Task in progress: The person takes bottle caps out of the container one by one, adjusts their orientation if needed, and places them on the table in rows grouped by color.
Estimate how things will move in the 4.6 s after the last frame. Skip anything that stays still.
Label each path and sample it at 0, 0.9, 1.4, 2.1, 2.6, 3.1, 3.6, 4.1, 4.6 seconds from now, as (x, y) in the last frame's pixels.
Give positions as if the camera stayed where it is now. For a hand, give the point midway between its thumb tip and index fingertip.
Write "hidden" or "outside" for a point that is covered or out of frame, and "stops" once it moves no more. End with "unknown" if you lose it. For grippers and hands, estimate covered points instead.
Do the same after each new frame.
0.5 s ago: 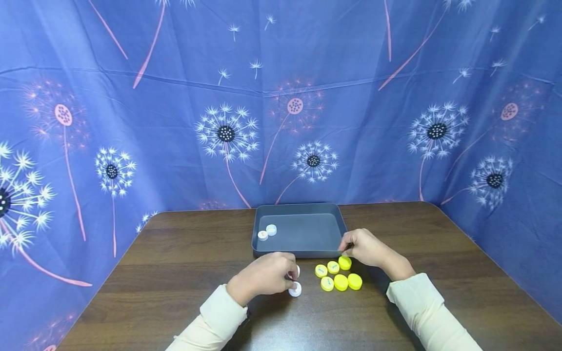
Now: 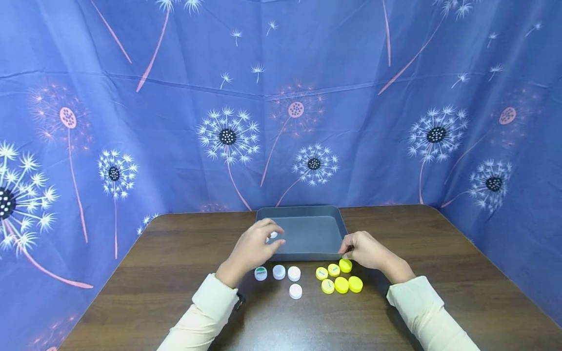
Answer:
white bottle cap: (273, 234) (273, 234) (273, 232) (272, 237) (271, 230) (270, 228) (271, 246) (276, 279) (279, 288)
left hand: (290, 240) (282, 230) (282, 233) (280, 236) (281, 229) (279, 230) (274, 252) (276, 285) (278, 296)

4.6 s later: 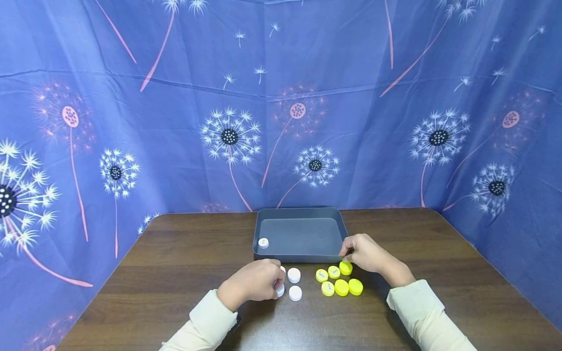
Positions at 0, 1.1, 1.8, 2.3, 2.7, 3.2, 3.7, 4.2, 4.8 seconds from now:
white bottle cap with small print: (263, 243) (263, 243) (263, 243) (263, 243) (265, 244) (266, 246) (268, 246) (269, 243) (262, 267)
left hand: (278, 297) (281, 290) (287, 230) (277, 235) (271, 242) (271, 245) (275, 248) (276, 245) (269, 270)

